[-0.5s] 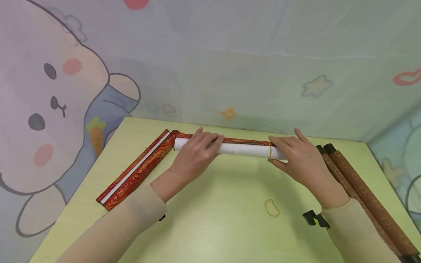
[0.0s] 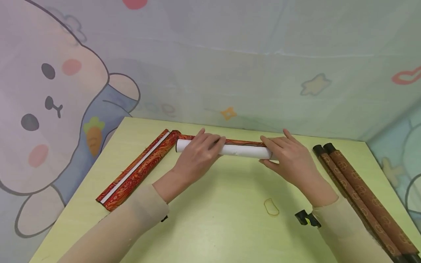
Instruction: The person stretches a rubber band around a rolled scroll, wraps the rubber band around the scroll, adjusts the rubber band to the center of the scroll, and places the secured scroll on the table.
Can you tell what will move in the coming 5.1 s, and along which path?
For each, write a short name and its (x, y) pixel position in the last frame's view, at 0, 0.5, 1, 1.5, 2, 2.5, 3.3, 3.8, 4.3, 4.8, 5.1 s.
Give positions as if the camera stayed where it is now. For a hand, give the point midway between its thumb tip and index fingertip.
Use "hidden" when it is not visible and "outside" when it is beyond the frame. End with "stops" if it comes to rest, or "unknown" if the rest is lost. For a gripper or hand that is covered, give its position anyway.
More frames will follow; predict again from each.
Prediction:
yellow rubber band: (272, 154) (269, 153) (266, 153) (266, 153) (264, 154) (263, 156) (266, 157) (264, 156) (261, 156) stops

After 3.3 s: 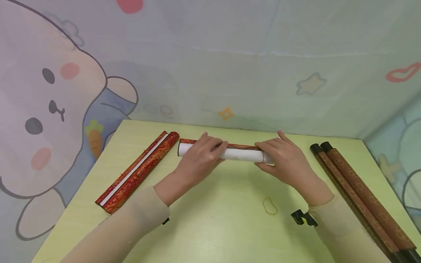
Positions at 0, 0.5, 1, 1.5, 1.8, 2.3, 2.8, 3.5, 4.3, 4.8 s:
yellow rubber band: (263, 156) (262, 156) (258, 155) (258, 155) (257, 154) (257, 152) (256, 150) (255, 157) stops
right hand: (253, 153) (255, 154) (251, 154) (250, 151) (248, 148) (252, 147) (252, 148) (243, 151) stops

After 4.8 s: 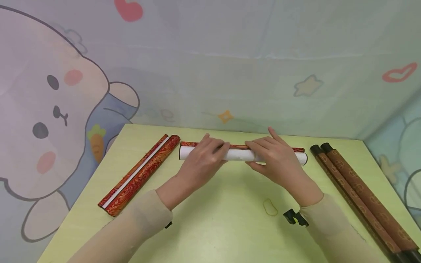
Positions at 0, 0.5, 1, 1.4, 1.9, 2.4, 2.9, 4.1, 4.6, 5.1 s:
white rolled scroll with red trim: (243, 153) (241, 153) (242, 154) (243, 156) (242, 157) (235, 157) (232, 150) (231, 144) (231, 141) (231, 140)
yellow rubber band: (255, 156) (251, 154) (250, 156) (251, 157) (249, 160) (239, 157) (237, 151) (234, 143) stops
left hand: (225, 150) (223, 150) (224, 151) (224, 153) (225, 154) (218, 155) (220, 149) (219, 142) (216, 140) (205, 136)
right hand: (244, 151) (247, 152) (243, 153) (242, 154) (237, 155) (241, 156) (251, 165) (254, 181) (253, 181) (257, 180)

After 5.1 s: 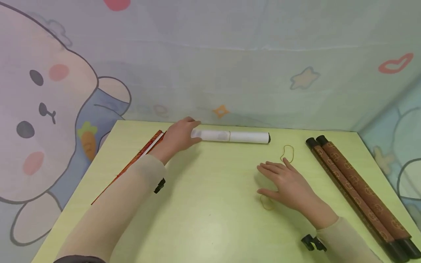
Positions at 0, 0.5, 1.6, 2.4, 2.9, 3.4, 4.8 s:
yellow rubber band: (266, 202) (266, 202) (266, 202) (266, 200) (261, 195) (255, 181) (241, 171)
left hand: (200, 131) (195, 142) (207, 166) (206, 170) (211, 173) (229, 174) (234, 171)
right hand: (254, 175) (257, 176) (257, 185) (259, 192) (260, 186) (254, 172) (243, 165)

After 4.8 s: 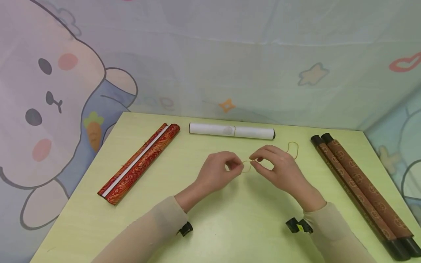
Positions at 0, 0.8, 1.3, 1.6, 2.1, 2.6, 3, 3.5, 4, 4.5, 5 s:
yellow rubber band: (247, 166) (247, 166) (247, 164) (247, 164) (253, 160) (254, 156) (256, 156) (258, 150) (261, 152) (257, 156) (258, 157)
left hand: (239, 165) (237, 163) (238, 164) (240, 165) (245, 169) (248, 171) (248, 169) (244, 167) (229, 166) (183, 148) (149, 152)
right hand: (248, 160) (249, 162) (250, 160) (251, 157) (250, 148) (249, 149) (248, 145) (247, 146) (249, 150) (246, 155) (247, 156)

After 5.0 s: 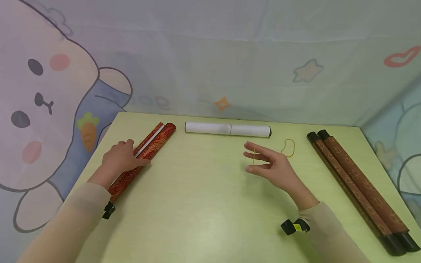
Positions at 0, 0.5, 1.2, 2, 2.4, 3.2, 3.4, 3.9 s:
red patterned rolled scroll: (136, 162) (136, 162) (136, 160) (136, 159) (134, 157) (131, 156) (129, 154) (145, 143)
left hand: (145, 152) (143, 158) (143, 154) (143, 154) (141, 155) (139, 155) (136, 152) (150, 143)

